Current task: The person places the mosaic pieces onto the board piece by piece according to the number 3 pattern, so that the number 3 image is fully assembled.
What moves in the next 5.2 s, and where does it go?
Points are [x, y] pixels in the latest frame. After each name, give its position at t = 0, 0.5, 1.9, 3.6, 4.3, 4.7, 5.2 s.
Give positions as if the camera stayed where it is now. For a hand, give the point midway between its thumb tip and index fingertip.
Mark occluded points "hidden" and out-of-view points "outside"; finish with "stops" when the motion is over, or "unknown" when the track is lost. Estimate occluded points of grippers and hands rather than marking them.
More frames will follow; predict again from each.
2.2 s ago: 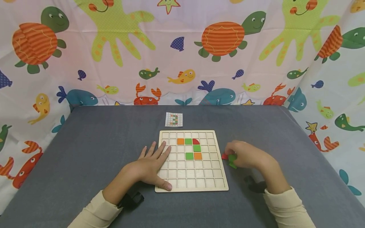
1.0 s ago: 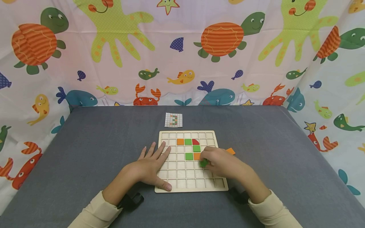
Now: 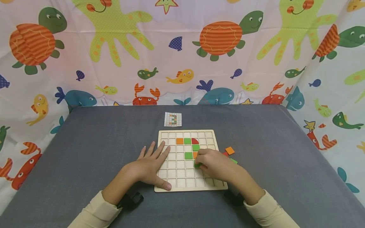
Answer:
red quarter-circle tile: [225, 154] [225, 154] [226, 155] [207, 169] [198, 171] stops
right hand: [201, 165] [227, 150] [226, 157] [207, 171] [199, 174] [197, 174] [211, 160]

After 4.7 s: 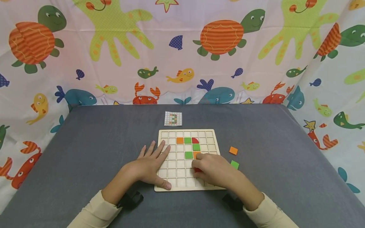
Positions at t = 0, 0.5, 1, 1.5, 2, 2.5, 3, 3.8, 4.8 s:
green square tile: [234, 165] [234, 165] [234, 165] [235, 167] [229, 158] [225, 157] [213, 162] [194, 172] [190, 172]
right hand: [197, 174] [212, 160] [234, 151] [232, 161] [230, 159] [226, 159] [214, 163] [197, 171] [203, 163]

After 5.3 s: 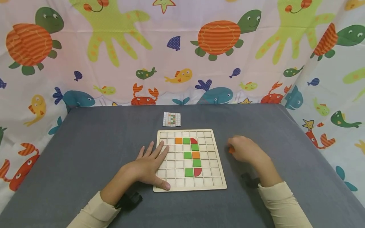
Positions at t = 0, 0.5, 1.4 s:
orange square tile: [232, 150] [227, 151] [200, 160]
right hand: [234, 151] [228, 151] [202, 162]

